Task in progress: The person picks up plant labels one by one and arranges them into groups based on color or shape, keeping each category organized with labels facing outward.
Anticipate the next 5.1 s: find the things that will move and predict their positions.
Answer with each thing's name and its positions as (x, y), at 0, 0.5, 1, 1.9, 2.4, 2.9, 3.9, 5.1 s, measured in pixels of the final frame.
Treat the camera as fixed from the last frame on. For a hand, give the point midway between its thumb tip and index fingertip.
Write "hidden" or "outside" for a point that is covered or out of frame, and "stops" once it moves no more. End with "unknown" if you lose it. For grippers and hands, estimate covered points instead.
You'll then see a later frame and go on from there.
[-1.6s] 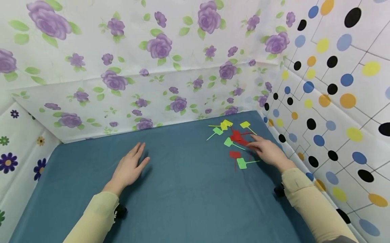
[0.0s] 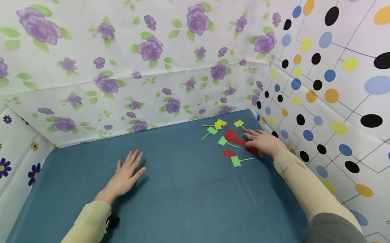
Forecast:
red plant label: (254, 151) (257, 149) (260, 147) (232, 141) (219, 140) (211, 140) (164, 146) (126, 156)
right hand: (250, 149) (251, 149) (254, 144) (232, 139) (222, 139) (213, 139) (167, 144) (130, 153)

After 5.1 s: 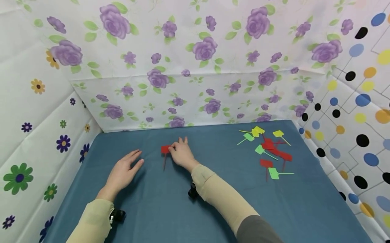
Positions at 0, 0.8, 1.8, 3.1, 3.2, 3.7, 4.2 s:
red plant label: (165, 150) (156, 152) stops
left hand: (143, 155) (141, 157) (141, 158) (142, 159) (143, 159) (145, 161) (152, 162)
right hand: (168, 148) (160, 150) (159, 152) (159, 153) (160, 153) (163, 153) (174, 152)

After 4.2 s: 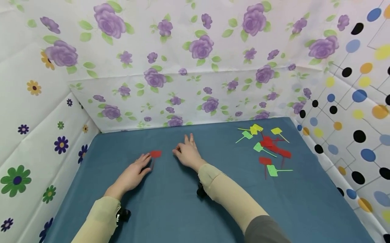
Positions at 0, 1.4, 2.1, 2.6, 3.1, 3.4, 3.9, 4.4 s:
right hand: (173, 151) (221, 156) (235, 153) (249, 154) (261, 158) (261, 159) stops

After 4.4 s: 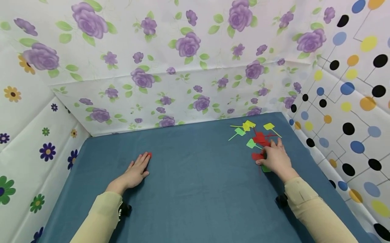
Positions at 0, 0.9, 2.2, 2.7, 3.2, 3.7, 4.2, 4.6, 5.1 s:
red plant label: (257, 157) (257, 157) (244, 152) (237, 149) (224, 150) (214, 149) (203, 151) (193, 154) (183, 156)
right hand: (255, 158) (254, 158) (244, 156) (239, 152) (227, 149) (218, 146) (207, 148) (197, 151) (188, 153)

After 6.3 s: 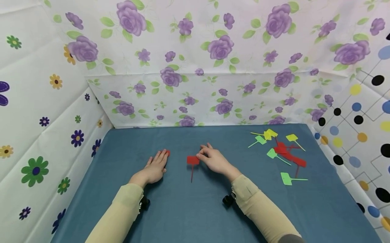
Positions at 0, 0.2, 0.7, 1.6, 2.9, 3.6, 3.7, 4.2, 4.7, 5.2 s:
red plant label: (193, 161) (190, 161) (183, 159) (176, 155) stops
right hand: (196, 156) (191, 155) (185, 154) (178, 149) (179, 149) (179, 150) (178, 150) (177, 151) (177, 150) (181, 144)

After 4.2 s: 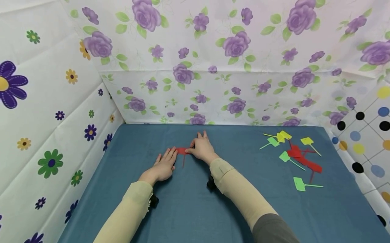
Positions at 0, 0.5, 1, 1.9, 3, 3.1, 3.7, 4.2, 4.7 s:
left hand: (176, 156) (175, 157) (175, 157) (176, 148) (186, 154) stops
right hand: (187, 150) (186, 148) (191, 142) (201, 144) (232, 155) (237, 157) (245, 160) (245, 160) unknown

